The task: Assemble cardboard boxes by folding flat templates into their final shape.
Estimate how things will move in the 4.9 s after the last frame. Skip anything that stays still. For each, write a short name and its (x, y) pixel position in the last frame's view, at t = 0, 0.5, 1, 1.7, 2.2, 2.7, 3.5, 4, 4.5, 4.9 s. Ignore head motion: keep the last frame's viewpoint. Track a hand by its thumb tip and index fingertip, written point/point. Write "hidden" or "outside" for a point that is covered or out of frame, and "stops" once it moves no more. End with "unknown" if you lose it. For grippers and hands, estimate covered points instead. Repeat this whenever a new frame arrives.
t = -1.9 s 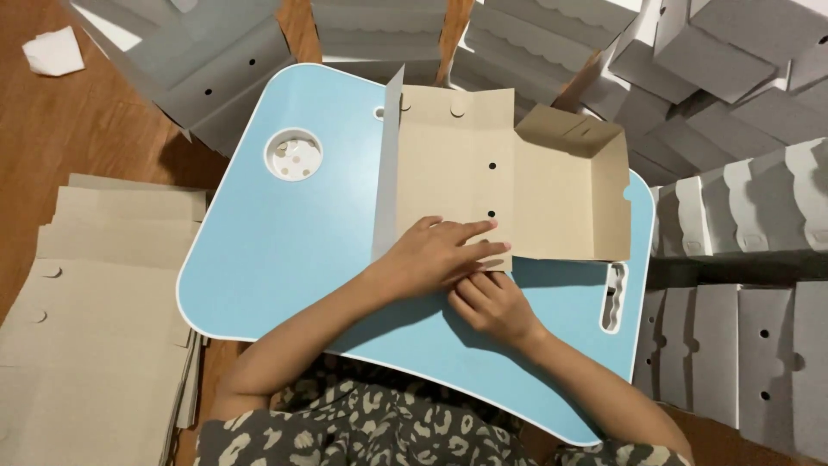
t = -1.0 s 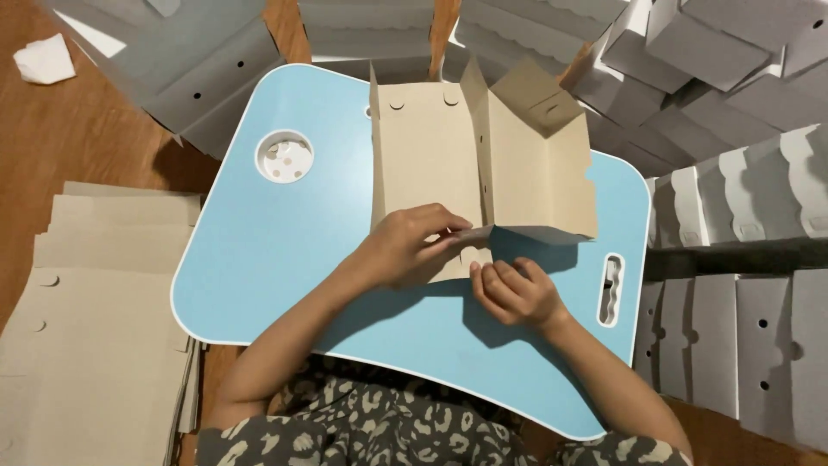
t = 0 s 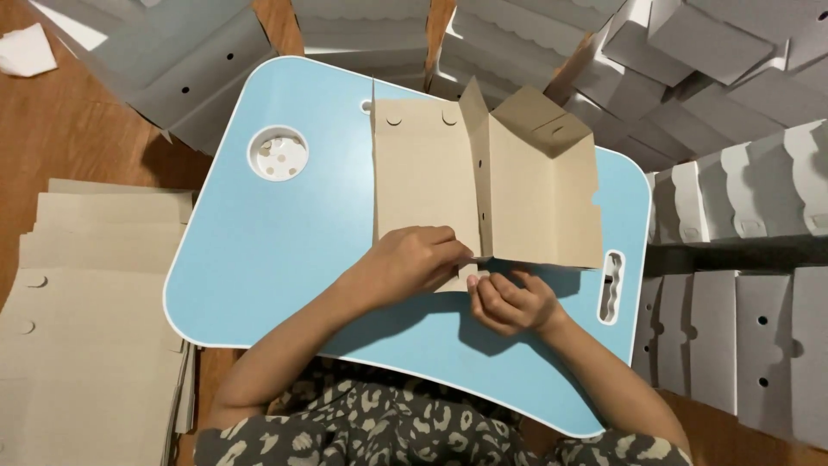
white and tan cardboard box: (481, 185) (474, 181) (471, 179) (472, 176) (459, 172) (488, 170) (505, 162) stops
left hand: (456, 262)/(460, 264) (457, 260)/(466, 252) (460, 262)/(468, 255) (461, 267)/(476, 253) (452, 285)/(465, 265) (410, 255)/(424, 245) (438, 251)/(419, 254) (448, 247)/(447, 241) (459, 266)/(463, 256) (459, 264)/(469, 254)
right hand: (474, 292)/(474, 292) (468, 276)/(468, 279) (471, 279)/(474, 282) (474, 271)/(480, 277) (479, 266)/(473, 256) (507, 246)/(500, 244) (477, 262)/(472, 264) (470, 268)/(466, 268) (462, 280)/(467, 287) (467, 277)/(471, 288)

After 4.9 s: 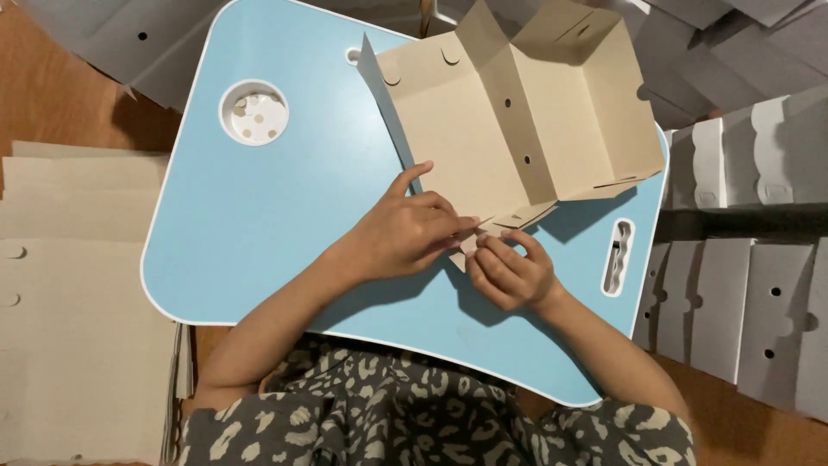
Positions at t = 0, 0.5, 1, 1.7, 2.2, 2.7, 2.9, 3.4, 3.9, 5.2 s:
white and tan cardboard box: (515, 127) (512, 125) (512, 127) (500, 134) (481, 138) (504, 140) (506, 141) (508, 137) (422, 148) (375, 123)
left hand: (459, 239)/(470, 229) (454, 247)/(454, 235) (453, 244)/(453, 237) (440, 275)/(451, 262) (431, 266)/(461, 273) (432, 235)/(434, 241) (440, 235)/(439, 243) (375, 171)/(383, 177) (429, 353)/(444, 265) (425, 244)/(450, 208)
right hand: (468, 253)/(472, 264) (463, 242)/(462, 246) (462, 242)/(460, 244) (461, 254)/(463, 247) (470, 261)/(471, 260) (479, 268)/(473, 265) (480, 265)/(472, 262) (500, 259)/(504, 268) (515, 232)/(465, 216) (463, 241)/(465, 216)

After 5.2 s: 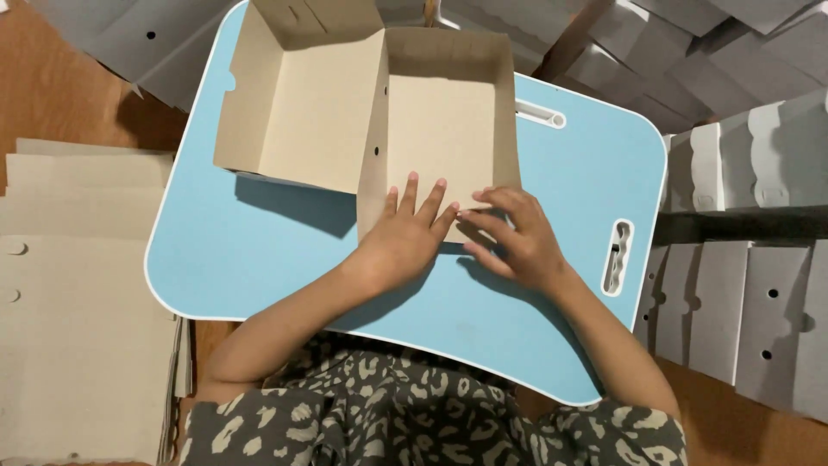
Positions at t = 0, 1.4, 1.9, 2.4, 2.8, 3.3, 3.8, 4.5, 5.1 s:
white and tan cardboard box: (378, 123) (400, 106) (415, 115) (422, 127) (434, 129) (428, 128) (435, 120) stops
left hand: (426, 244)/(451, 208) (453, 180)/(460, 173) (473, 202)/(482, 190) (482, 209)/(499, 188) (481, 215)/(495, 196) (469, 211)/(494, 207) (468, 213)/(480, 210) (469, 213)/(478, 214) (460, 211)/(481, 211)
right hand: (464, 241)/(466, 216) (461, 221)/(462, 218) (464, 217)/(468, 222) (470, 249)/(470, 242) (487, 237)/(475, 239) (476, 248)/(469, 251) (468, 256)/(466, 252) (470, 254)/(465, 249) (474, 248)/(473, 246)

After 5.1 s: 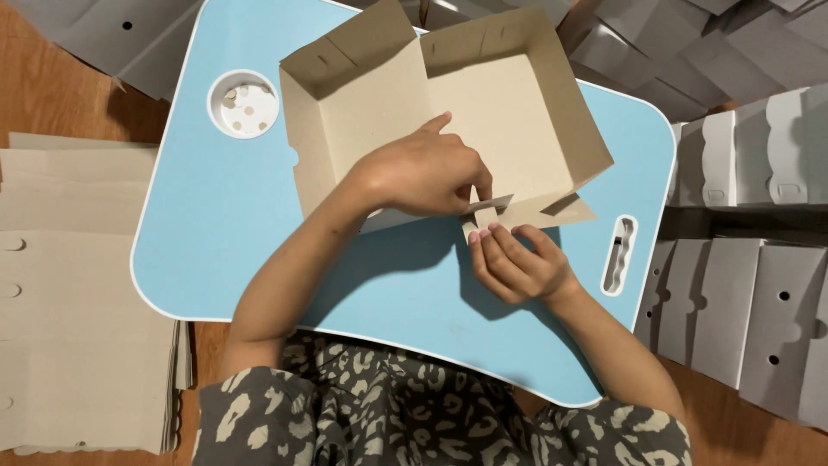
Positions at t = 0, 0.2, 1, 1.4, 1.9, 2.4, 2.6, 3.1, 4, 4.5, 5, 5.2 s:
white and tan cardboard box: (435, 110) (436, 111) (436, 131) (429, 134) (386, 122) (385, 131) (379, 132) (388, 130) (511, 128) (521, 127) (499, 143) (510, 137)
left hand: (460, 207)/(482, 207) (462, 205)/(480, 203) (462, 220)/(470, 226) (463, 221)/(472, 230) (432, 191)/(438, 206) (483, 206)/(488, 190) (480, 207)/(476, 205) (473, 213)/(475, 223) (438, 222)/(453, 227) (441, 89)/(401, 64) (452, 51)/(420, 95) (449, 53)/(421, 74)
right hand: (474, 246)/(474, 243) (472, 247)/(470, 242) (490, 225)/(501, 226) (483, 230)/(514, 218) (511, 186)/(515, 188) (505, 197)/(501, 216) (503, 206)/(494, 223) (515, 201)/(513, 205) (494, 260)/(498, 241) (645, 157)/(649, 113) (630, 136)/(600, 102) (649, 125)/(623, 122)

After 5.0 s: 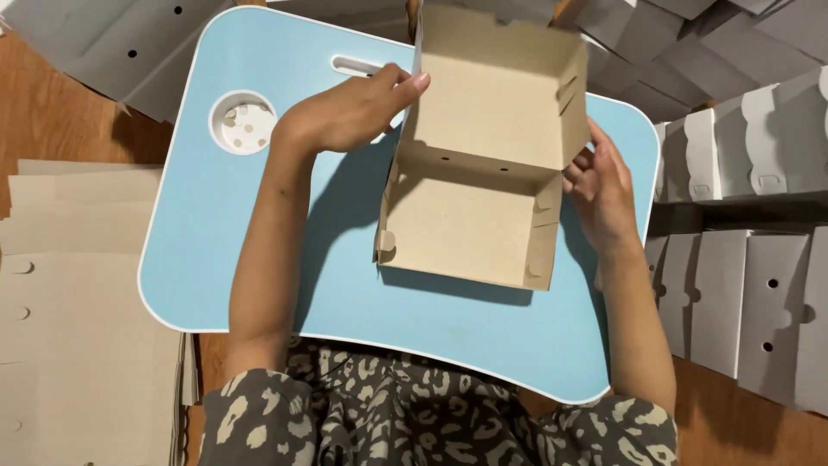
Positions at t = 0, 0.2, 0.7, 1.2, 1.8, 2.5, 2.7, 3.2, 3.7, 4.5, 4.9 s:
white and tan cardboard box: (479, 155) (489, 149) (490, 83) (486, 137) (487, 141) (499, 100) (494, 86) (485, 98) (480, 97) (512, 105) (533, 116)
left hand: (426, 74)/(401, 113) (424, 74)/(401, 94) (349, 91)/(399, 21) (351, 121)/(418, 96) (410, 251)/(473, 121) (385, 106)/(436, 40) (364, 93)/(442, 23) (356, 130)/(425, 81) (376, 149)/(427, 82) (421, 145)/(427, 60) (442, 158)/(453, 75)
right hand: (601, 144)/(575, 112) (618, 132)/(596, 130) (568, 111)/(594, 38) (551, 132)/(544, 88) (557, 208)/(538, 100) (608, 110)/(621, 27) (615, 107)/(625, 21) (580, 160)/(568, 93) (502, 182)/(522, 84) (451, 160)/(475, 96) (441, 169)/(487, 106)

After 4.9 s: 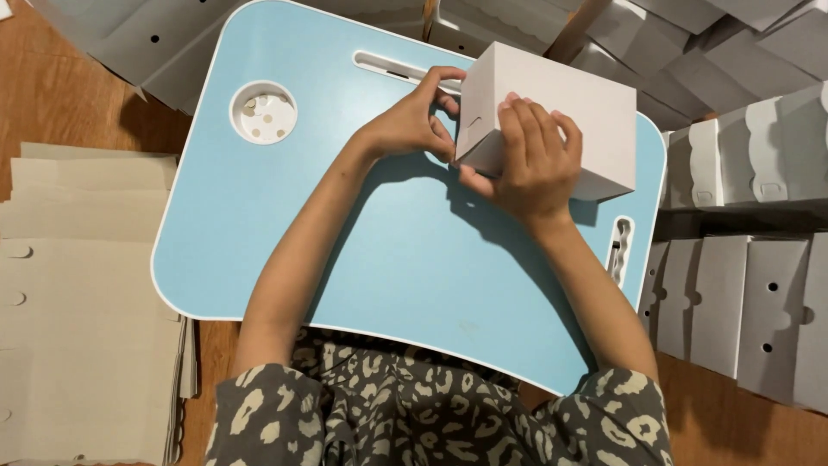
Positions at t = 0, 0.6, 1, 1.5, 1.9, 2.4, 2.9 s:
white and tan cardboard box: (546, 122) (541, 120) (532, 111) (524, 103) (545, 101) (823, 131) outside
left hand: (453, 159)/(468, 80) (458, 108)/(465, 102) (460, 98)/(453, 92) (462, 87)/(449, 55) (492, 87)/(464, 73) (651, 187)/(644, 91) outside
right hand: (457, 168)/(503, 109) (454, 177)/(512, 114) (439, 163)/(478, 115) (447, 167)/(462, 116) (583, 135)/(612, 142) outside outside

